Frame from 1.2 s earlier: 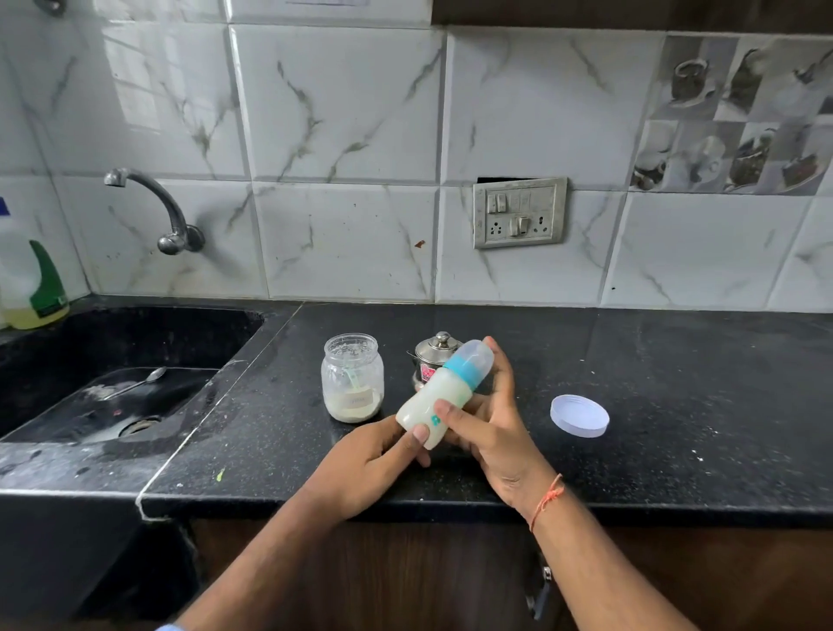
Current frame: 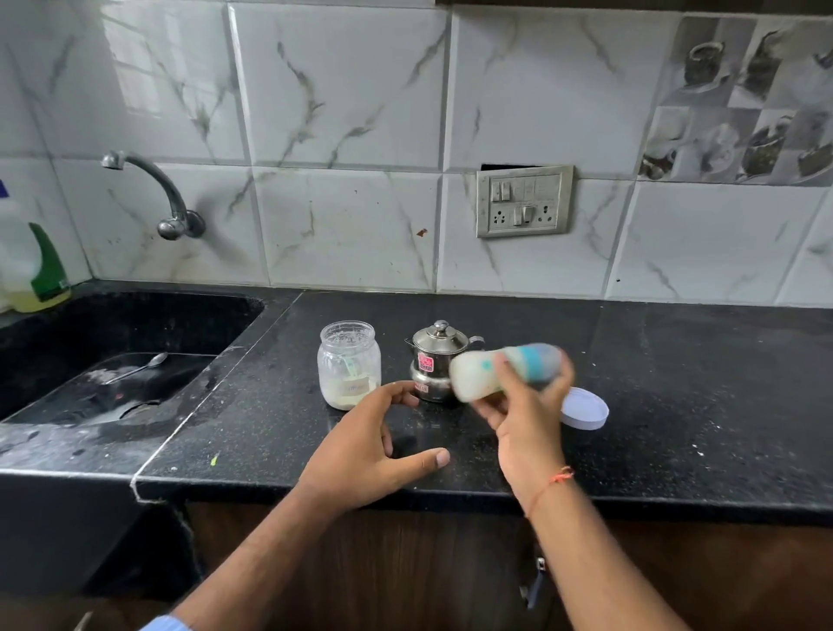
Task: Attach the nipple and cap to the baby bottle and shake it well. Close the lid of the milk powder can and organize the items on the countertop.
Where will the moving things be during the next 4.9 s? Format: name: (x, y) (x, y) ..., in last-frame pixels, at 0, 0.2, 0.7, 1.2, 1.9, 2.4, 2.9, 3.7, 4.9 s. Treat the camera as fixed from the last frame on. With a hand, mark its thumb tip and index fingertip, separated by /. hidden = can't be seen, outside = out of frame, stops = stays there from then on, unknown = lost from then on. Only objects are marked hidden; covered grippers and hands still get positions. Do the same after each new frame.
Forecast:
baby bottle with blue collar: (505, 371) (516, 370) (510, 372) (450, 381) (415, 387) (467, 389) (475, 367) (484, 388) (484, 388)
clear milk powder jar: (349, 366) (349, 366) (349, 366) (349, 366) (349, 366) (349, 366) (349, 366) (349, 362) (399, 405)
pale lavender jar lid: (583, 409) (583, 409) (583, 409) (583, 409) (583, 409) (583, 409) (583, 409) (583, 409) (440, 354)
left hand: (446, 455)/(415, 383) (444, 455)/(413, 383) (444, 454)/(415, 383) (439, 438)/(422, 402) (405, 426)/(398, 365) (409, 416)/(401, 388) (403, 417)/(401, 396) (380, 393)/(324, 343) (426, 456)/(409, 407)
right hand: (485, 359)/(529, 343) (494, 359)/(540, 345) (500, 358)/(543, 349) (463, 365)/(502, 335) (442, 386)/(463, 334) (493, 376)/(511, 316) (503, 367)/(507, 312) (516, 371)/(542, 295) (436, 386)/(419, 293)

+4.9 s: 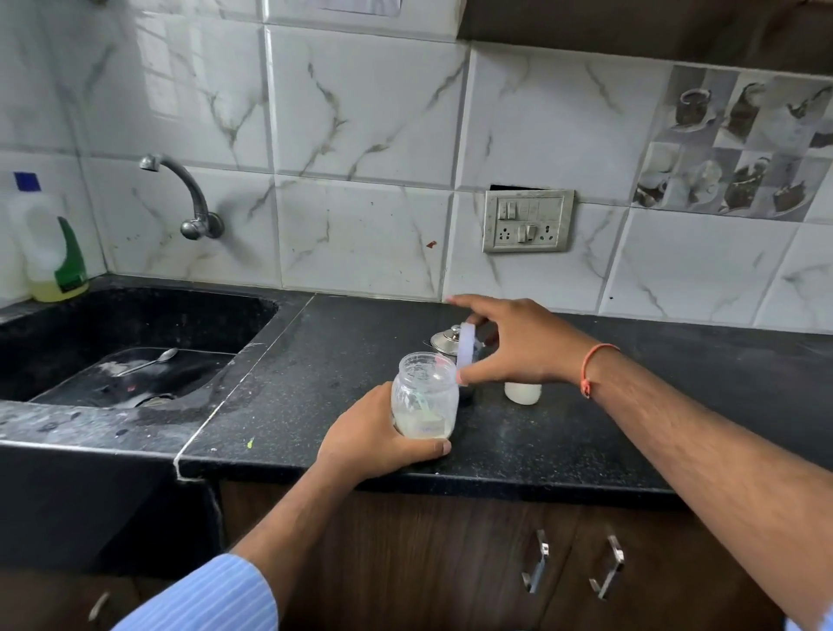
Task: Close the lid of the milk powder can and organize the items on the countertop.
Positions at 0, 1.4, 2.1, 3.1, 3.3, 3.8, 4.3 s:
pale lavender jar lid: (466, 353) (424, 369) (426, 366) (425, 369) (421, 370) (418, 369) (413, 360)
left hand: (449, 445)/(432, 401) (449, 440)/(424, 400) (449, 441)/(423, 403) (444, 449)/(420, 400) (443, 449)/(419, 401) (450, 446)/(419, 394) (442, 440)/(391, 373)
right hand: (462, 380)/(447, 298) (426, 384)/(392, 349) (405, 373)/(409, 343) (411, 386)/(395, 356) (402, 387)/(403, 359) (397, 386)/(401, 358) (398, 358)/(410, 342)

